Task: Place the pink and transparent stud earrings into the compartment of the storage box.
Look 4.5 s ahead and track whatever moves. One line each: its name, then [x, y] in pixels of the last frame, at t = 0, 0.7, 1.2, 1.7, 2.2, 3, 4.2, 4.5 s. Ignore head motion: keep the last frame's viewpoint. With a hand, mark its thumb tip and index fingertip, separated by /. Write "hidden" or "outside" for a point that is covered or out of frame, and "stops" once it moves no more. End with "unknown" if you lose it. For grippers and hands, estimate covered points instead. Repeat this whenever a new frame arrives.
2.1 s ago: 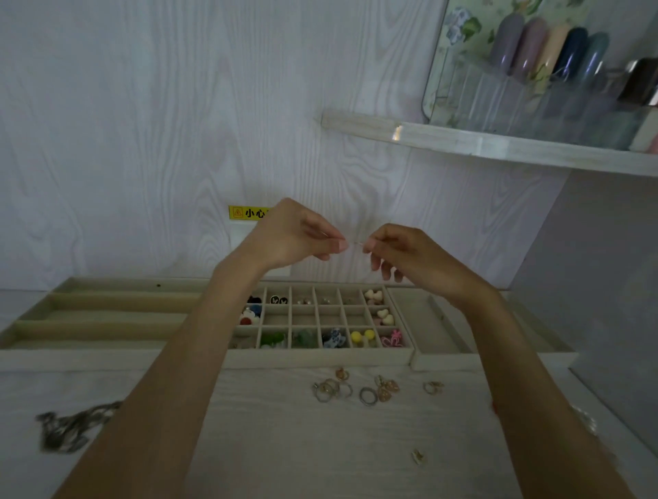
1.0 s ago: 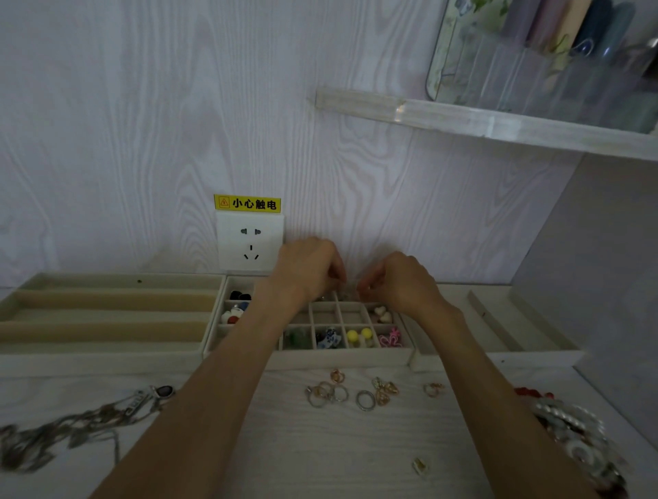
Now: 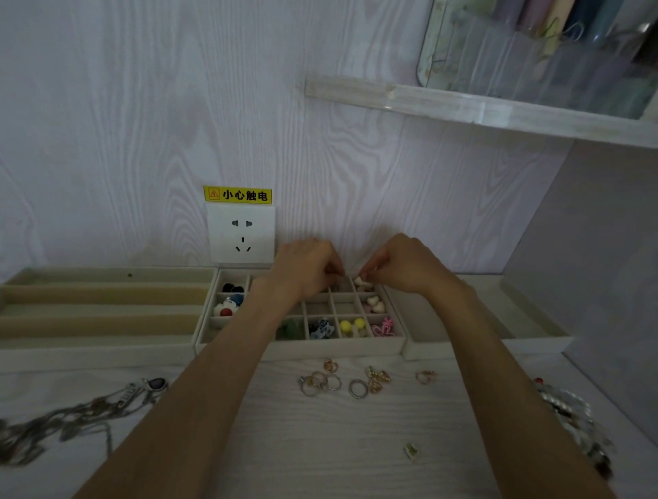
pale gold hoop earring: [371, 374] [374, 364] [364, 347] [335, 312] [341, 322] [332, 322] [268, 276] [264, 302]
left hand: [343, 270]/[348, 266] [321, 299]/[324, 300] [331, 324]/[339, 330] [351, 344]/[352, 337] [345, 328]/[347, 331] [335, 330]/[347, 335] [268, 284]/[267, 279] [253, 293]/[260, 283]
right hand: [360, 276]/[358, 275] [372, 367]/[360, 359] [353, 356]/[349, 351] [340, 313]/[337, 322] [333, 316]/[335, 324] [333, 316]/[326, 318] [259, 270]/[266, 268] [252, 293]/[266, 295]

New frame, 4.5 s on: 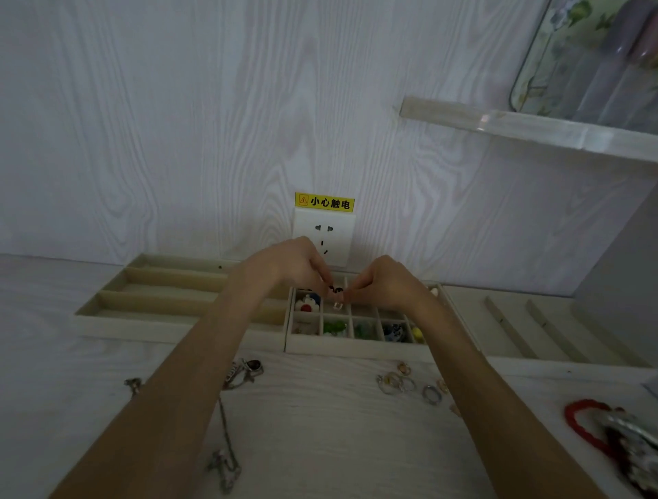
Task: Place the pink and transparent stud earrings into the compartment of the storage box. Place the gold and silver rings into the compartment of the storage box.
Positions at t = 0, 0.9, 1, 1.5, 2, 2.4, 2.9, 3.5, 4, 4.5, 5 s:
pale gold hoop earring: [493, 462] [493, 462] [493, 462] [493, 462] [493, 462] [493, 462] [494, 464] [436, 356] [379, 282] [343, 256] [342, 267]
left hand: [331, 293]/[335, 284] [321, 290]/[326, 282] [321, 293]/[326, 285] [316, 293]/[324, 282] [399, 315]/[407, 314] [402, 389]/[417, 375] [398, 397]/[414, 388] [457, 386]/[456, 374] [383, 280]/[387, 288] [339, 251]/[344, 255] [346, 270]/[343, 266]
right hand: [331, 293]/[341, 296] [323, 297]/[335, 300] [322, 296]/[335, 301] [331, 293]/[345, 302] [439, 349]/[439, 342] [457, 382]/[449, 372] [501, 467]/[487, 453] [442, 348]/[430, 350] [378, 272]/[372, 273] [344, 247]/[336, 254] [343, 262]/[342, 258]

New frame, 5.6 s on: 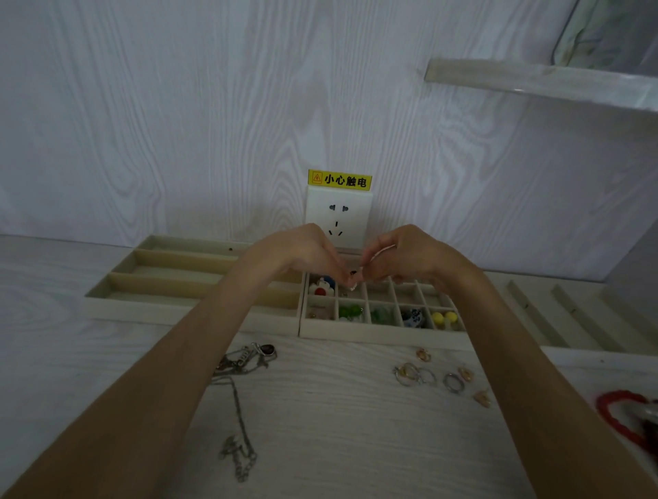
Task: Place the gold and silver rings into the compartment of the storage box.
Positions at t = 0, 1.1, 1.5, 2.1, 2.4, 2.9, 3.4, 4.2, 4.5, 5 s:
gold earring with white ornament: [466, 374] [466, 374] [466, 374] [466, 374] [467, 375] [462, 371] [466, 311] [426, 287] [409, 272] [371, 262]
gold earring with white ornament: [481, 398] [481, 398] [481, 398] [481, 398] [481, 398] [481, 398] [481, 398] [481, 398] [482, 398] [467, 297]
left hand: [357, 283]/[348, 276] [342, 270]/[338, 264] [341, 259]/[337, 256] [441, 325]/[443, 324] [446, 337]/[447, 330] [441, 345]/[446, 334] [453, 341]/[455, 319] [436, 301]/[428, 293] [415, 281]/[407, 273] [377, 268]/[372, 261]
right hand: [357, 277]/[360, 268] [363, 278]/[353, 275] [367, 272]/[362, 268] [465, 354]/[458, 349] [464, 371]/[464, 368] [459, 366]/[454, 359] [470, 306]/[471, 320] [495, 387]/[483, 380] [482, 396]/[479, 391] [472, 294]/[472, 300]

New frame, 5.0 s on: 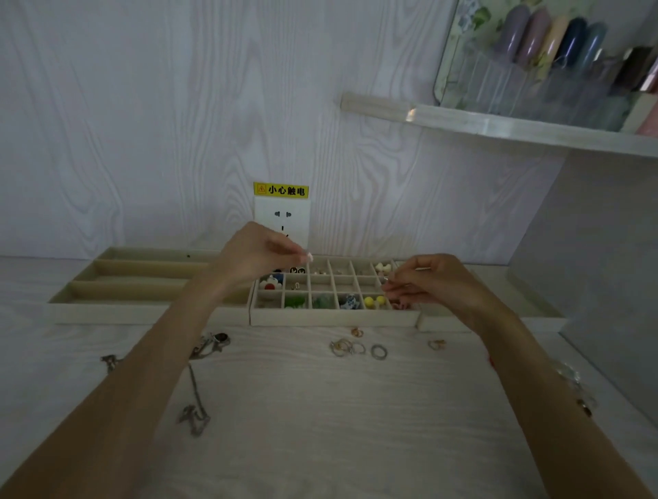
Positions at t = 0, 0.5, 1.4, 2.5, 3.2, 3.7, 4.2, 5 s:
gold earring with white ornament: [309, 257] [318, 284] [318, 284] hidden hidden hidden hidden [317, 285]
gold earring with white ornament: [386, 280] [386, 270] [383, 276] [377, 267] [362, 259] [318, 280] [318, 285] [324, 285]
left hand: [313, 260]/[309, 256] [324, 281]/[325, 277] [324, 282]/[328, 276] [382, 268]/[381, 259] [370, 257]/[364, 254] [326, 276]/[325, 269] [325, 281]/[323, 276] [335, 261]/[334, 259]
right hand: [388, 276]/[388, 281] [384, 270]/[385, 271] [380, 273]/[383, 275] [371, 265]/[374, 270] [389, 254]/[359, 263] [392, 253]/[369, 268] [401, 257]/[378, 263] [403, 254]/[384, 261]

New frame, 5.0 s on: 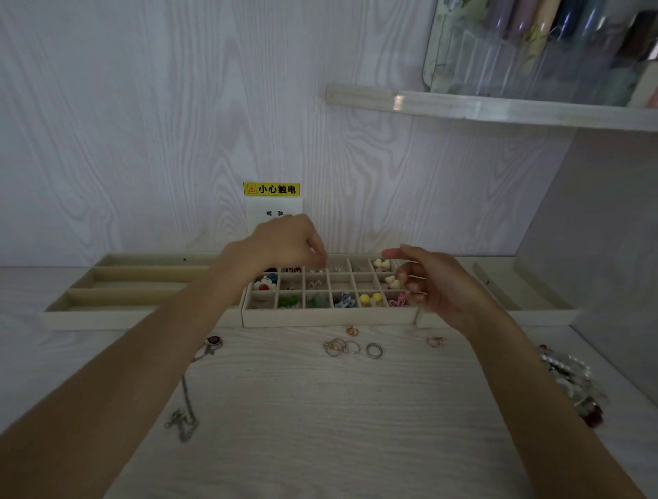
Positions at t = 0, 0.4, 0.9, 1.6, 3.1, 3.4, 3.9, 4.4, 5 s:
gold hoop with dark ornament: [435, 341] [435, 341] [434, 342] [358, 319] [336, 269] [340, 277] [338, 280] [336, 283] [333, 284]
left hand: [329, 259]/[328, 257] [340, 275]/[340, 273] [345, 306]/[345, 308] [359, 298]/[371, 305] [336, 274]/[341, 268] [335, 282]/[343, 276] [313, 266]/[339, 274] [315, 258]/[337, 261] [327, 255]/[338, 256]
right hand: [397, 250]/[378, 257] [391, 273]/[383, 276] [426, 343]/[431, 332] [363, 326]/[362, 306] [339, 264]/[342, 263] [339, 275]/[346, 277] [336, 280]/[342, 281] [335, 280]/[336, 278] [351, 270]/[350, 269]

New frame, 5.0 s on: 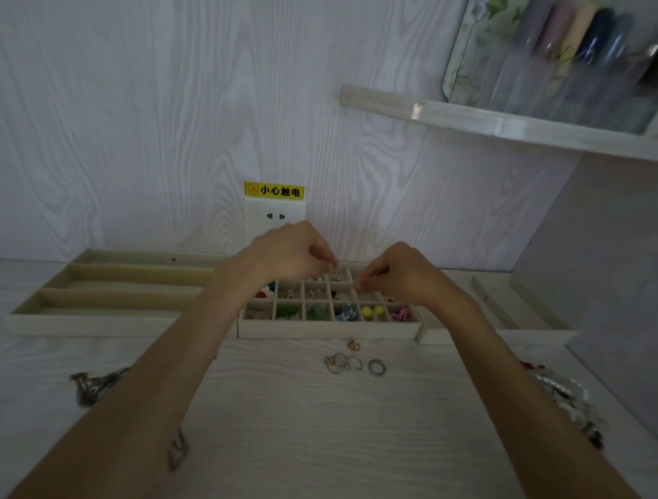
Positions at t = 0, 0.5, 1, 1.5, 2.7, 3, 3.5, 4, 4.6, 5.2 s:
gold hoop with dark ornament: [354, 345] [354, 345] [359, 354] [362, 305] [357, 242] [348, 257] [349, 290] [344, 292] stops
left hand: [332, 264]/[341, 266] [349, 342]/[357, 334] [335, 372]/[342, 357] [345, 289]/[358, 291] [357, 239]/[360, 240] [349, 261]/[351, 256] [350, 286]/[348, 281] [341, 288]/[336, 286] [327, 263]/[330, 263] [330, 256]/[332, 257]
right hand: [355, 281]/[354, 280] [354, 341]/[351, 332] [359, 353]/[350, 348] [365, 307]/[349, 307] [358, 229]/[355, 231] [348, 249]/[348, 247] [347, 283]/[347, 281] [340, 287]/[340, 286] [336, 285]/[338, 287] [336, 292]/[341, 288]

